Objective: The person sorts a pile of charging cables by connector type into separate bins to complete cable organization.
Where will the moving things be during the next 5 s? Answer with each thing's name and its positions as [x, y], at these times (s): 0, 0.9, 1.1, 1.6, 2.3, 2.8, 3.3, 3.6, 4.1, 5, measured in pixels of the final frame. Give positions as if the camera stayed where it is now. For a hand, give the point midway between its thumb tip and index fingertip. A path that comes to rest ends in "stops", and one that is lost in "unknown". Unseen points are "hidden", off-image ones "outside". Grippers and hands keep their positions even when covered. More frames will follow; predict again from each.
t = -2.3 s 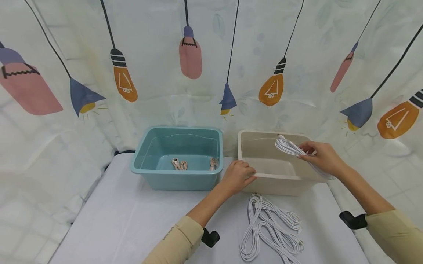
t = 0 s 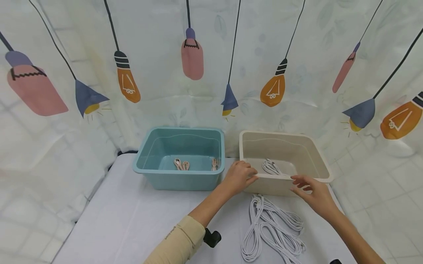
white coiled charging cable: [282, 214] [279, 213] [279, 212] [279, 210] [284, 206] [291, 201] [296, 200] [300, 194] [303, 174] [299, 144]
right hand: [287, 186] [271, 211] [270, 213] [271, 212] [284, 210] [294, 208] [301, 208] [304, 201] [309, 182] [301, 149]

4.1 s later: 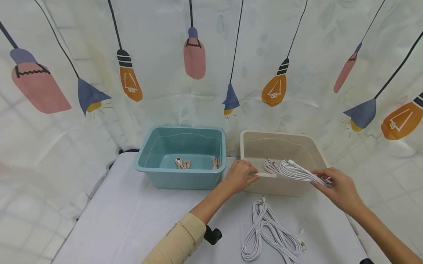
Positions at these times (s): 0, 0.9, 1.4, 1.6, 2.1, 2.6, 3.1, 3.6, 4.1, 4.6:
white coiled charging cable: [304, 174] [300, 144] [303, 135] [304, 135] [276, 167] stops
right hand: [310, 181] [302, 149] [305, 140] [306, 138] [306, 144] [302, 158] [282, 182] [264, 206] [252, 223] [249, 231]

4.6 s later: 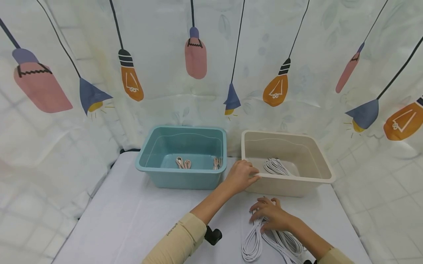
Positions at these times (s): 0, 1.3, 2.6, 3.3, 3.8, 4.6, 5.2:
white coiled charging cable: [256, 230] [259, 220] [286, 214] [301, 195] [302, 171] [293, 146] [286, 137]
right hand: [250, 232] [258, 224] [294, 220] [307, 202] [310, 181] [295, 153] [285, 142]

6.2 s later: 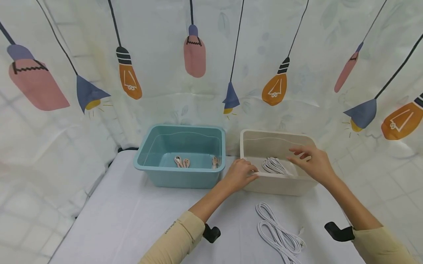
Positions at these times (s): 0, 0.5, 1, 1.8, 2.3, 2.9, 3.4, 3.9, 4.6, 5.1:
white coiled charging cable: [278, 229] [278, 229] [278, 229] [278, 228] [279, 228] [284, 217] [294, 214] [300, 200] [302, 171] [296, 155]
right hand: [285, 156] [284, 175] [275, 199] [268, 224] [268, 224] [276, 216] [285, 211] [291, 197] [292, 167] [285, 151]

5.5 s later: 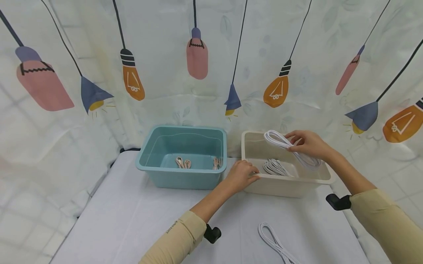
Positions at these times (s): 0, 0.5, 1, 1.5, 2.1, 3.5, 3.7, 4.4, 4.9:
white coiled charging cable: [293, 147] [289, 143] [269, 169] stops
white coiled charging cable: [280, 249] [280, 249] [280, 249] [280, 249] [280, 249] [280, 248] [282, 244] [291, 228] [300, 207]
right hand: [282, 144] [281, 134] [283, 136] [286, 156] [279, 195] [269, 244] [270, 240] [278, 223] [286, 200]

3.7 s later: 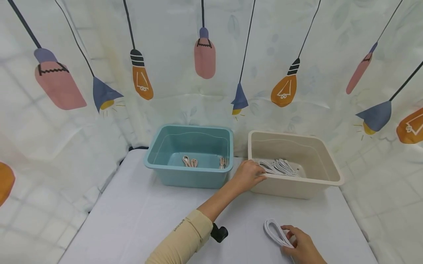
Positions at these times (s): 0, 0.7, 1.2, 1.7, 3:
white coiled charging cable: [288, 245] [298, 229] [307, 207] [307, 182] hidden
right hand: [276, 241] [285, 223] [294, 200] [293, 175] unknown

